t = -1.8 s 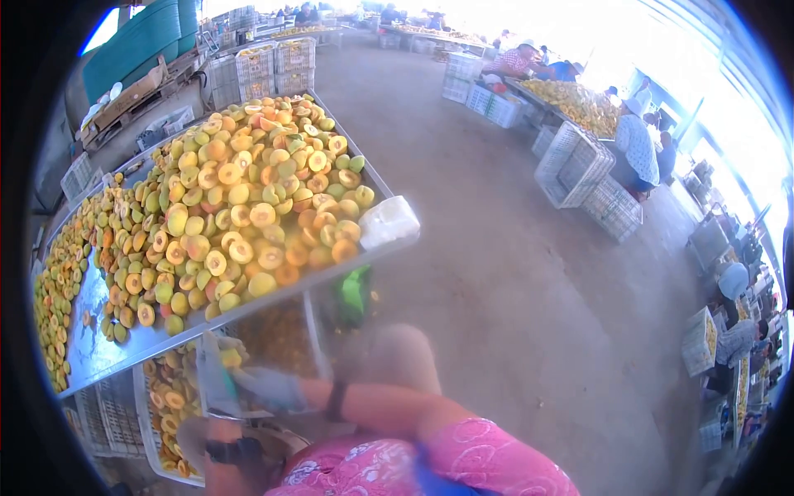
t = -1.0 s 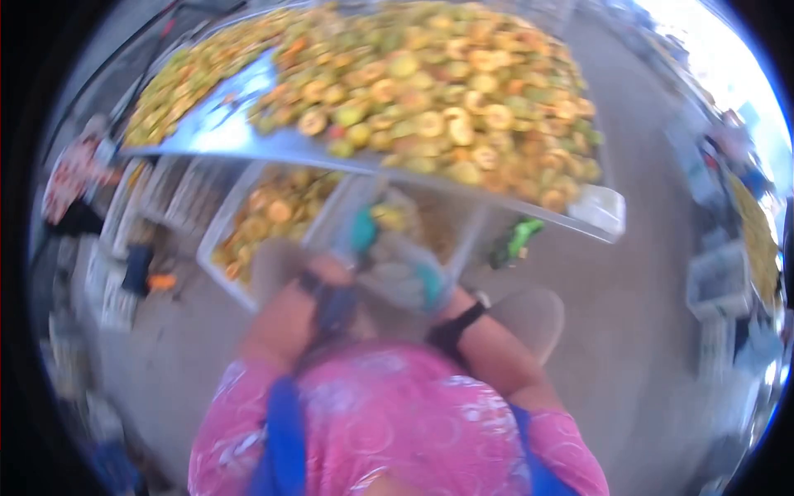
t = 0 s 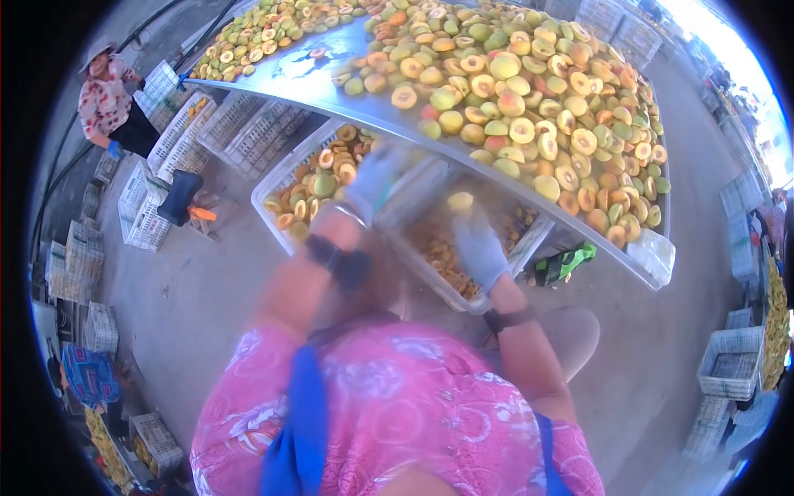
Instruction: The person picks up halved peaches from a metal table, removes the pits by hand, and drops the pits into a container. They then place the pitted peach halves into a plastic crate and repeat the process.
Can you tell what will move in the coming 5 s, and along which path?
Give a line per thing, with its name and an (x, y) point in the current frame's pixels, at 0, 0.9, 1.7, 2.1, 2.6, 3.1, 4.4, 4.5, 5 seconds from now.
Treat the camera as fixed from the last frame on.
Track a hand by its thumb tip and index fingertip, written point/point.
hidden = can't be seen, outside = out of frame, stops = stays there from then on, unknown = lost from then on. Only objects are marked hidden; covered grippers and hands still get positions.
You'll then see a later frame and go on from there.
yellow peach half: hidden (516, 101) (516, 182) (516, 197) (510, 199) (501, 214) hidden hidden hidden
left hand: (400, 157)/(406, 150) (531, 140)/(532, 113) (517, 169)/(525, 168) (510, 176)/(529, 177) (502, 161)/(519, 183) (502, 170)/(505, 208) (494, 147)/(512, 138) (497, 151)/(513, 137) (503, 147)/(499, 121)
right hand: (456, 224)/(460, 225) (505, 242)/(512, 230) (533, 212)/(515, 215) (528, 213)/(507, 219) (516, 215)/(496, 227) (502, 229)/(492, 249) (522, 217)/(500, 228) (524, 216)/(502, 227) (539, 217)/(515, 230)

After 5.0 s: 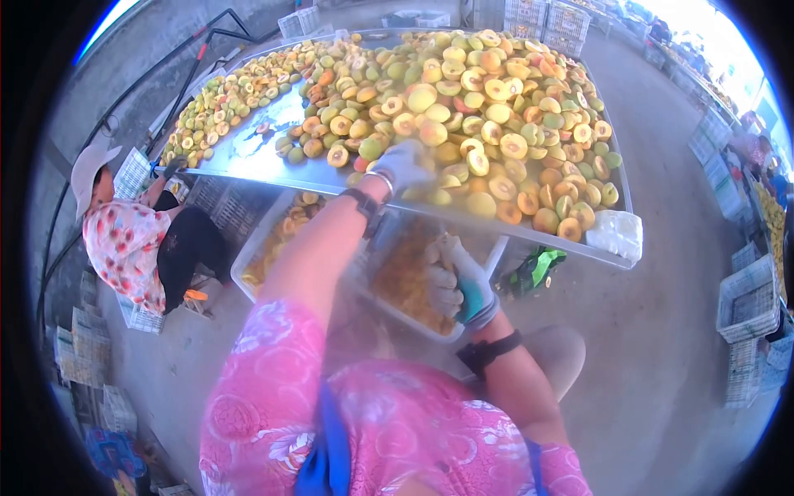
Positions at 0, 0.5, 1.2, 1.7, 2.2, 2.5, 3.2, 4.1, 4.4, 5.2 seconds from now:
orange-yellow peach half: (428, 161) (410, 204) (427, 223) (420, 233) (400, 242) (394, 246) (380, 250) hidden hidden hidden
orange-yellow peach half: hidden hidden hidden hidden hidden hidden hidden hidden (389, 176) (412, 223)
small metal pitting tool: (444, 250) hidden hidden hidden hidden hidden hidden (412, 242) (406, 238) hidden
left hand: (427, 179)/(420, 154) (416, 206)/(417, 193) (414, 210)/(425, 209) (407, 203)/(426, 224) (389, 216)/(406, 238) (388, 221)/(399, 238) (362, 220)/(387, 230) (400, 188)/(399, 171) (392, 184)/(396, 166) (397, 209)/(418, 208)
right hand: (456, 238)/(434, 257) (430, 235)/(422, 251) (431, 239)/(420, 244) (421, 252)/(414, 268) (400, 261)/(391, 280) (391, 262)/(384, 282) (374, 266)/(366, 287) (428, 236)/(410, 253) (415, 237)/(404, 254) (417, 235)/(405, 261)

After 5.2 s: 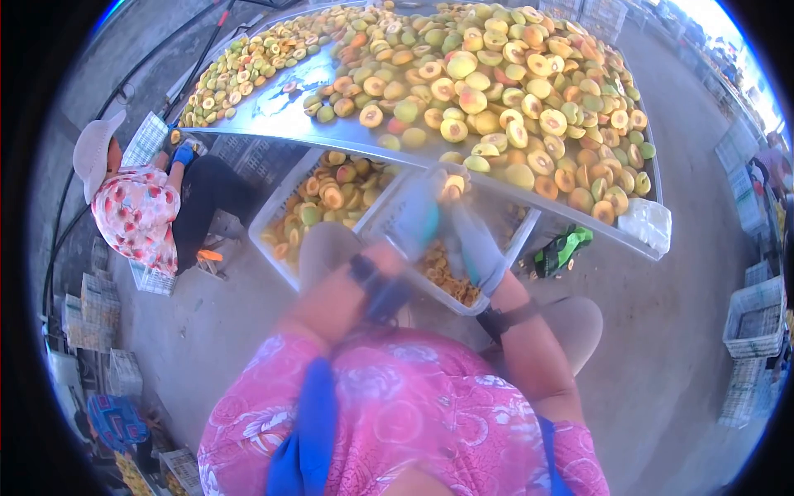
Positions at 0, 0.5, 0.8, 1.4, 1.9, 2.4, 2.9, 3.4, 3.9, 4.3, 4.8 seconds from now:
orange-yellow peach half: (452, 187) (448, 192) (446, 197) (419, 209) hidden hidden hidden hidden hidden hidden hidden
left hand: (438, 172)/(459, 172) (439, 177)/(455, 178) (432, 172)/(453, 186) (398, 171)/(428, 196) (329, 167)/(336, 161) (410, 147)/(403, 127) (437, 141)/(436, 131) (442, 150)/(440, 148) (443, 148)/(440, 147) (442, 149)/(441, 141) (418, 135)/(425, 121)
right hand: (459, 199)/(443, 226) (454, 200)/(437, 228) (447, 215)/(432, 229) (429, 232)/(407, 243) (438, 268)/(444, 272) (461, 116)/(473, 120) (494, 50)/(497, 42) (480, 107)/(489, 99) (443, 92)/(452, 81) (456, 100)/(471, 88) (420, 122)/(438, 104)

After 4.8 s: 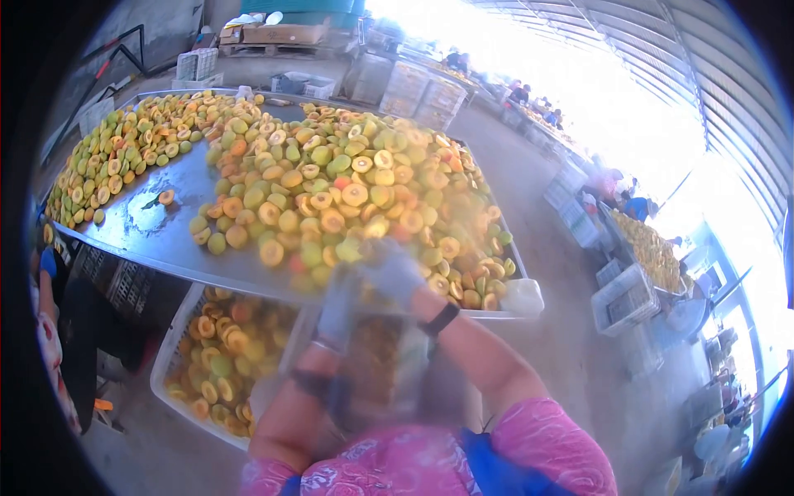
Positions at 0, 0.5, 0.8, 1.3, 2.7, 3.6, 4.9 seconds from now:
yellow peach half: hidden (363, 310) (370, 326) (381, 338) (384, 352) (401, 340) (394, 348)
left hand: (352, 280)/(348, 263) (381, 318)/(373, 302) (384, 335)/(379, 322) (361, 338)/(383, 331) (363, 332)/(385, 337) (385, 331)/(399, 321) (399, 341)/(390, 332)
right hand: (357, 270)/(366, 248) (385, 345)/(388, 339) (400, 365)/(397, 360) (397, 360)/(389, 364) (404, 369)/(396, 383) (410, 347)/(390, 356) (404, 361)/(391, 362)

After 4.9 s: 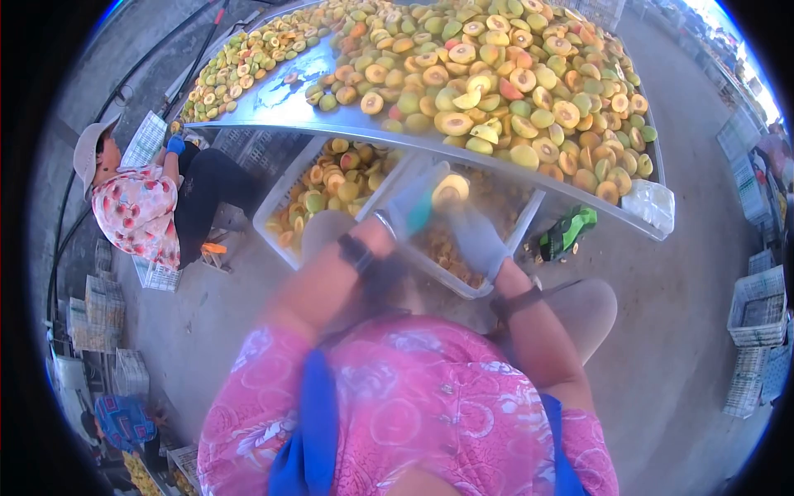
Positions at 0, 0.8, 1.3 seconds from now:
left hand: (452, 180)/(454, 174) (452, 179)/(457, 193) (440, 174)/(453, 178)

